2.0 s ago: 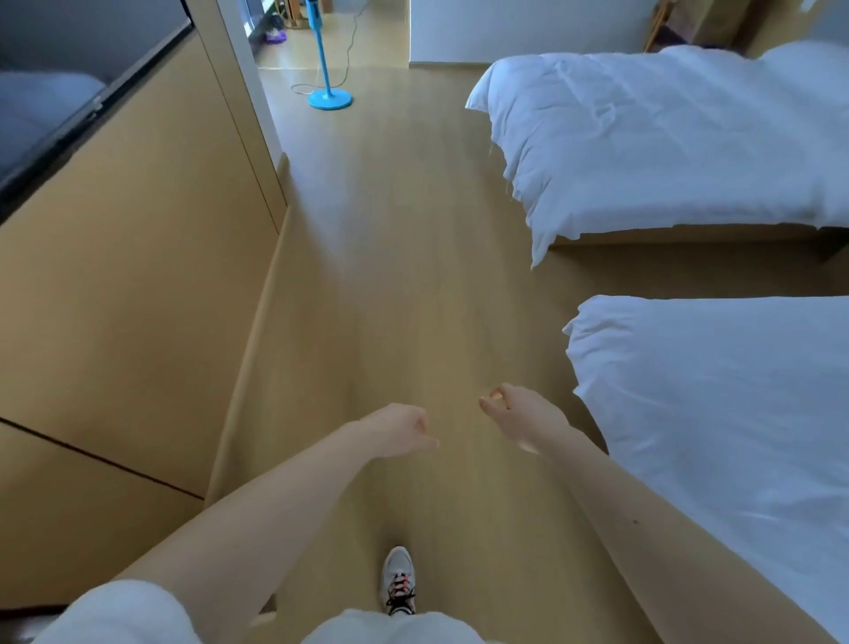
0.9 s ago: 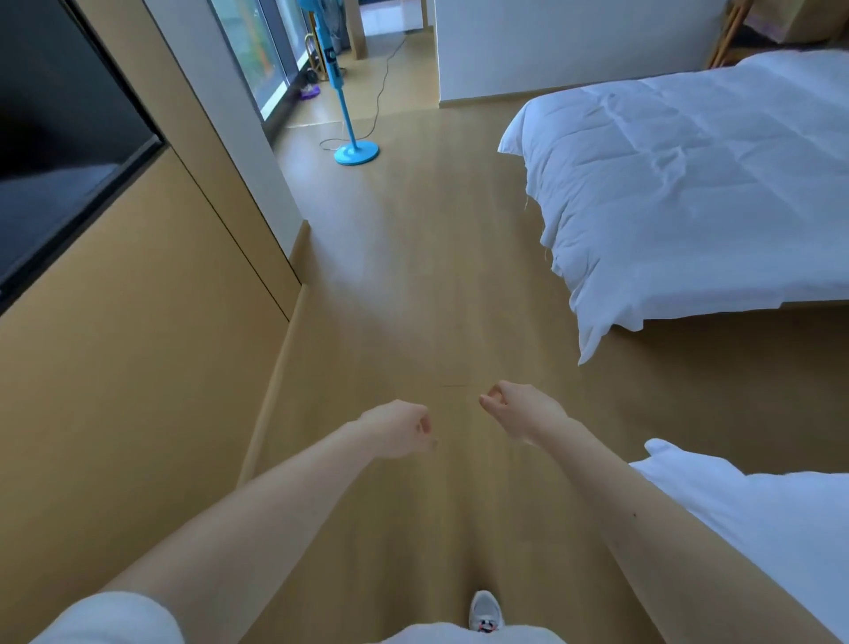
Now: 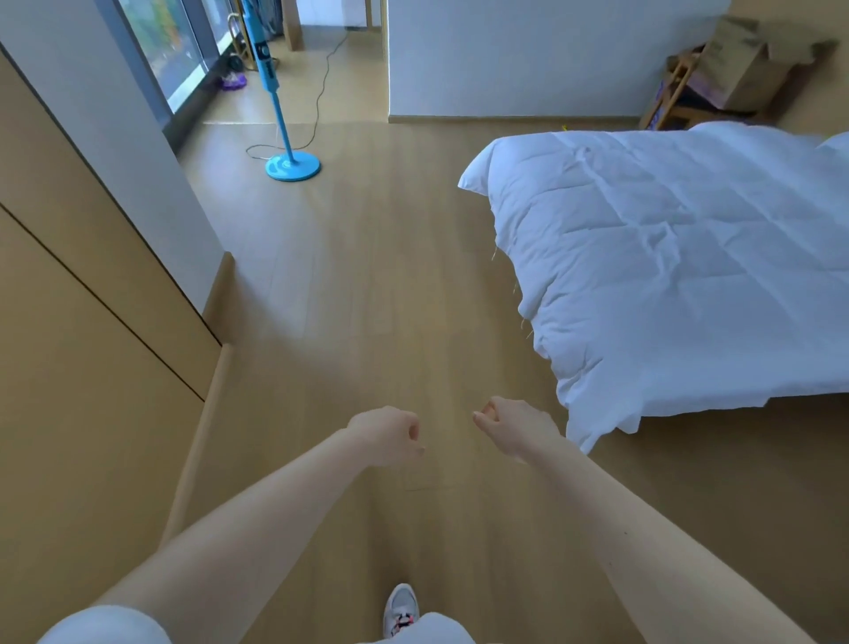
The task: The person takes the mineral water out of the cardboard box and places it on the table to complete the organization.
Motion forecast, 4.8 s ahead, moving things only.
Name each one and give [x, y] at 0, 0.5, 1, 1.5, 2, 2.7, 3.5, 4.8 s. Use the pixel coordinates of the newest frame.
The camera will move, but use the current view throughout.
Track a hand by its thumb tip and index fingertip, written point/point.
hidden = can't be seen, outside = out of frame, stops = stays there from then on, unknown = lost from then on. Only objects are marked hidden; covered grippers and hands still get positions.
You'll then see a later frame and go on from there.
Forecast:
left hand: [423, 444]/[411, 435] [404, 341]/[393, 340] [422, 237]/[413, 239] [431, 196]/[425, 201] [400, 136]/[396, 140] [380, 95]/[375, 100] [402, 63]/[398, 67] [425, 24]/[422, 28]
right hand: [476, 409]/[487, 419] [439, 314]/[452, 327] [446, 218]/[455, 228] [450, 190]/[457, 200] [419, 127]/[428, 139] [392, 90]/[400, 100] [411, 55]/[417, 64] [434, 21]/[439, 30]

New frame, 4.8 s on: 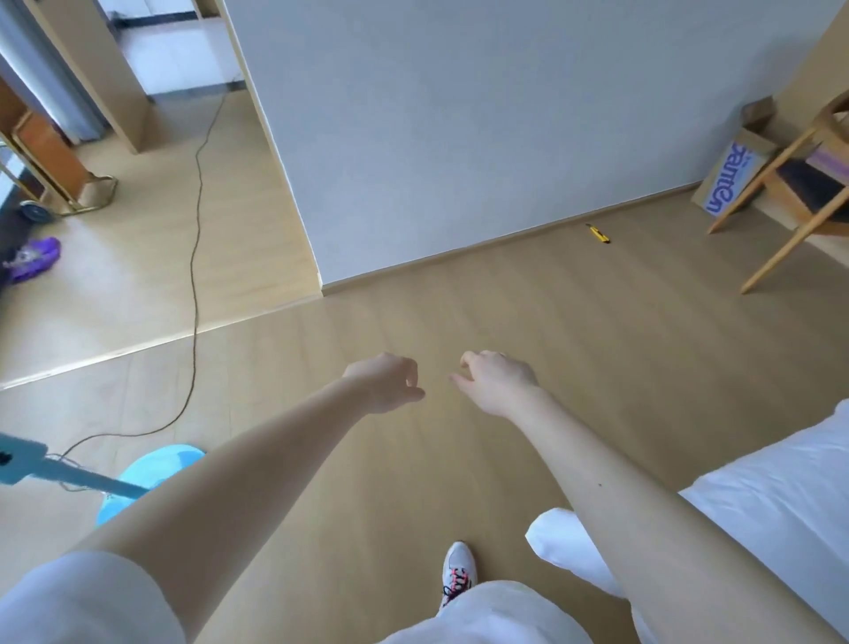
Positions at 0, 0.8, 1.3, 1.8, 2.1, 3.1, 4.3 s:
left hand: [423, 388]/[413, 386] [605, 282]/[595, 282] [633, 210]/[626, 214] [681, 193]/[673, 199] [722, 174]/[714, 178] [795, 131]/[786, 136] outside
right hand: [451, 369]/[467, 367] [635, 284]/[647, 294] [661, 214]/[672, 229] [711, 196]/[720, 212] [751, 170]/[757, 185] [830, 128]/[835, 143] outside

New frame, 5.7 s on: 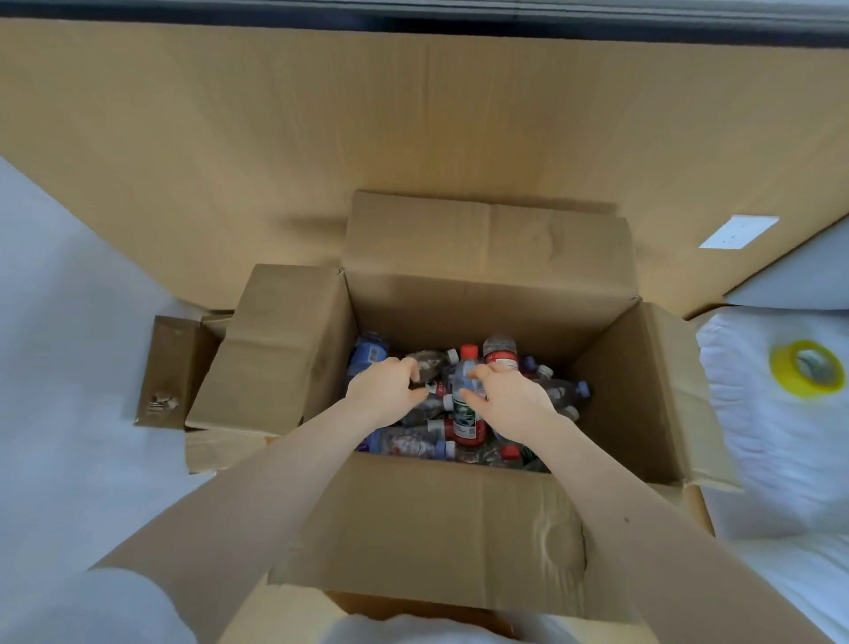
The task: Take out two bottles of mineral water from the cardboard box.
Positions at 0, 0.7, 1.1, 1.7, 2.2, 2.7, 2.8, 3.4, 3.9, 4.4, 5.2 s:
Ganten water bottle with purple cap and lettered blue label: [405, 444] [405, 444] [405, 444] [409, 448] [415, 419] [408, 386] [412, 383] [470, 368] [465, 370] [465, 372] [528, 350]
water bottle with purple cap and colourful blue label: [366, 360] [366, 360] [366, 360] [366, 360] [366, 360] hidden hidden hidden [396, 380] [397, 384] [451, 331]
left hand: [426, 384]/[413, 374] [394, 408]/[389, 395] [398, 421]/[394, 401] [405, 460]/[430, 426] [412, 433]/[416, 401] [422, 388]/[404, 360] [423, 382]/[400, 354] [443, 350]/[441, 345] [394, 402]/[375, 369] [391, 407]/[379, 369] [474, 352]/[441, 313]
right hand: [462, 384]/[470, 366] [431, 425]/[423, 405] [443, 436]/[433, 412] [468, 417]/[460, 400] [469, 401]/[459, 385] [452, 386]/[446, 363] [441, 393]/[439, 358] [457, 395]/[472, 348] [449, 396]/[469, 352] [449, 398]/[469, 354] [494, 369]/[521, 325]

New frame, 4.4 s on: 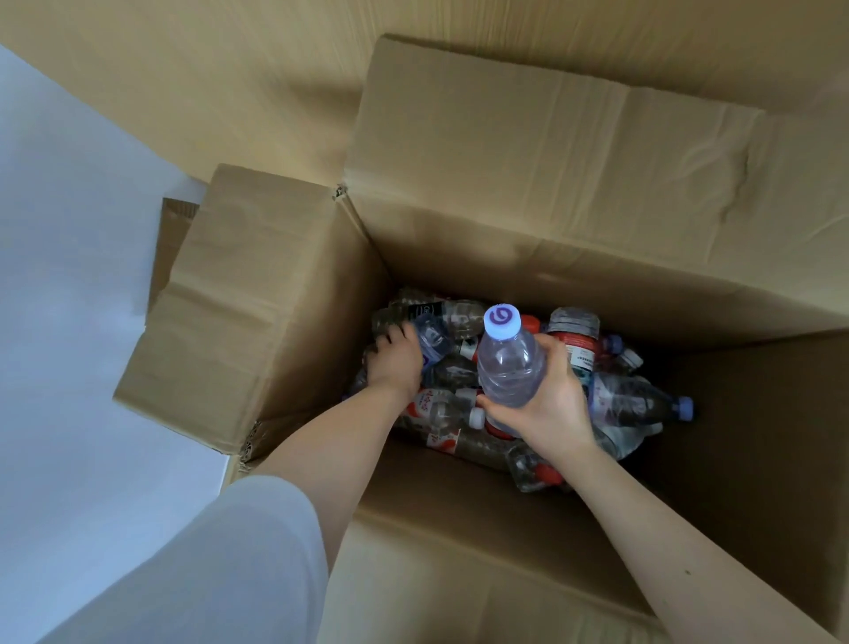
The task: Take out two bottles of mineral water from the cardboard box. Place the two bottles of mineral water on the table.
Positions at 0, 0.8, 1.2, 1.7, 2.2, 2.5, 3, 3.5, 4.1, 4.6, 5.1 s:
Ganten water bottle with purple cap and lettered blue label: [509, 372] [623, 422] [810, 628] outside hidden hidden hidden hidden hidden hidden hidden
water bottle with purple cap and colourful blue label: [422, 345] [494, 344] [565, 380] [661, 590] outside hidden hidden hidden hidden hidden hidden
left hand: [410, 374]/[402, 322] [523, 386]/[483, 303] [594, 475]/[597, 363] [662, 467]/[747, 523] outside unknown
right hand: [480, 401]/[523, 341] [551, 428]/[623, 362] [663, 584]/[738, 448] outside outside unknown

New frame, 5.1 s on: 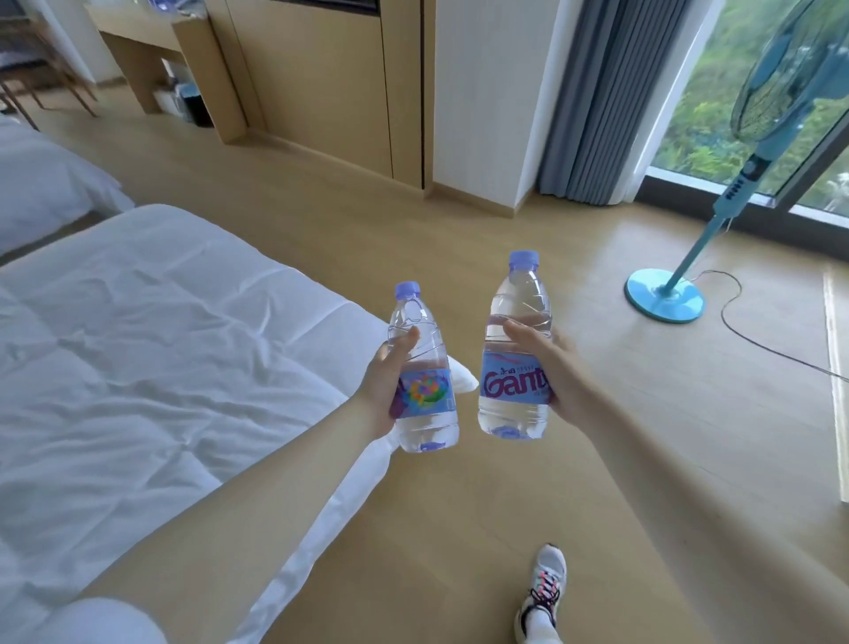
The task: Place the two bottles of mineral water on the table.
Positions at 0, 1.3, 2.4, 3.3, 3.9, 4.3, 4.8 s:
Ganten water bottle with purple cap and lettered blue label: [517, 348] [626, 162] [540, 83] [436, 75] [373, 62] [344, 51] [329, 46]
water bottle with purple cap and colourful blue label: [419, 370] [553, 185] [498, 104] [406, 102] [347, 93] [319, 84] [308, 65]
left hand: [421, 334]/[436, 346] [543, 151]/[563, 178] [482, 80]/[503, 96] [390, 84]/[406, 97] [329, 78]/[346, 85] [302, 66]/[318, 80] [294, 46]/[307, 66]
right hand: [496, 331]/[495, 321] [623, 132]/[610, 147] [535, 62]/[527, 78] [428, 57]/[424, 73] [364, 46]/[362, 62] [335, 36]/[333, 53] [321, 33]/[318, 46]

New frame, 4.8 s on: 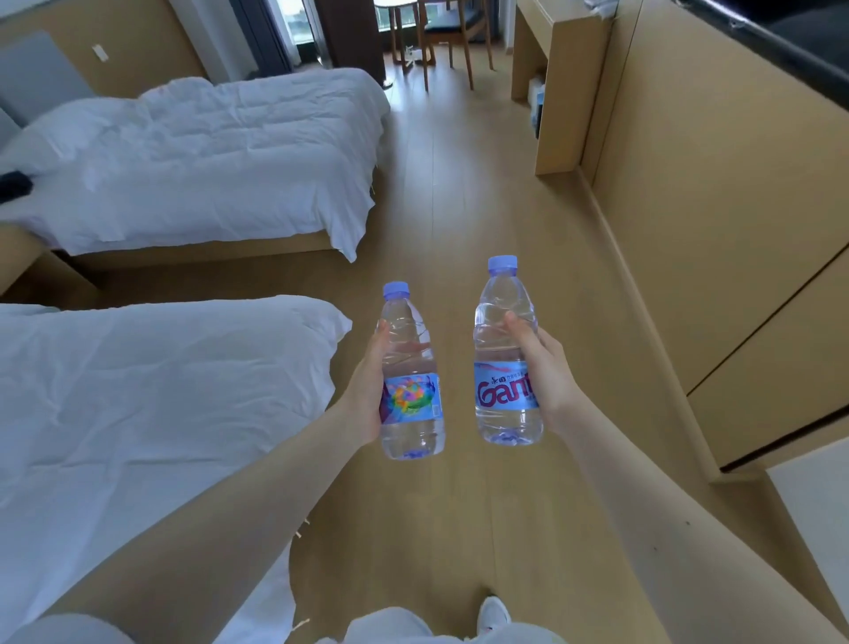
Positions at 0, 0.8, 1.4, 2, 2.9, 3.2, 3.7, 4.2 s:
Ganten water bottle with purple cap and lettered blue label: [507, 353] [472, 204] [433, 157] [435, 114] [460, 73] [441, 53] [438, 42] [447, 20]
water bottle with purple cap and colourful blue label: [407, 373] [415, 222] [390, 189] [397, 134] [428, 94] [414, 76] [411, 64] [421, 38]
left hand: [393, 326]/[426, 355] [407, 182]/[432, 210] [381, 158]/[407, 179] [389, 108]/[412, 127] [423, 73]/[436, 91] [411, 55]/[422, 75] [406, 48]/[419, 60] [418, 23]/[428, 38]
right hand: [501, 317]/[487, 327] [462, 170]/[462, 192] [426, 129]/[425, 148] [429, 87]/[426, 114] [452, 49]/[459, 77] [435, 32]/[440, 56] [432, 25]/[437, 44] [442, 4]/[443, 24]

